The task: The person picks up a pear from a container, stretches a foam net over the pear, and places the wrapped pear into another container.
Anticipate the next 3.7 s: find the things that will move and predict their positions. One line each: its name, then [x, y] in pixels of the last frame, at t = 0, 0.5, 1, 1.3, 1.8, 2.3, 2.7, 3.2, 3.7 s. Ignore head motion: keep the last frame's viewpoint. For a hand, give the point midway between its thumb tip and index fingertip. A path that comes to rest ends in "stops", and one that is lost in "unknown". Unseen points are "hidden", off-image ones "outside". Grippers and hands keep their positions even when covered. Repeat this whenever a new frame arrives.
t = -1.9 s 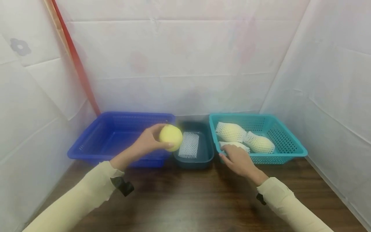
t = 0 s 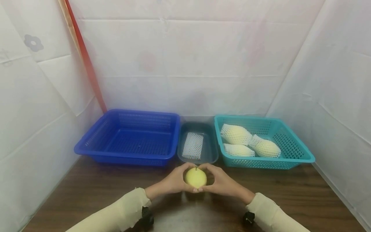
white foam net sleeve: [193, 146] [193, 146] [193, 146] [193, 146] [193, 146] [191, 145] [192, 145] [191, 145] [191, 138]
right hand: [192, 181] [193, 185] [195, 163] [189, 147] [186, 148] [186, 154] [185, 153] [186, 151] [192, 136]

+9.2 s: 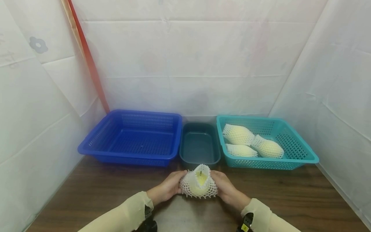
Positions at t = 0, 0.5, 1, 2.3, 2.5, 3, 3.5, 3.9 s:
yellow pear: [199, 184] [199, 184] [198, 183] [202, 181] [202, 180] [202, 179] [200, 177] [207, 161]
white foam net sleeve: [199, 182] [198, 185] [199, 184] [202, 182] [202, 181] [202, 179] [200, 176] [207, 159]
left hand: [185, 174] [184, 177] [184, 174] [191, 171] [194, 171] [196, 171] [195, 171] [189, 165]
right hand: [200, 174] [201, 176] [200, 176] [202, 171] [206, 167] [196, 179] [194, 178] [200, 164]

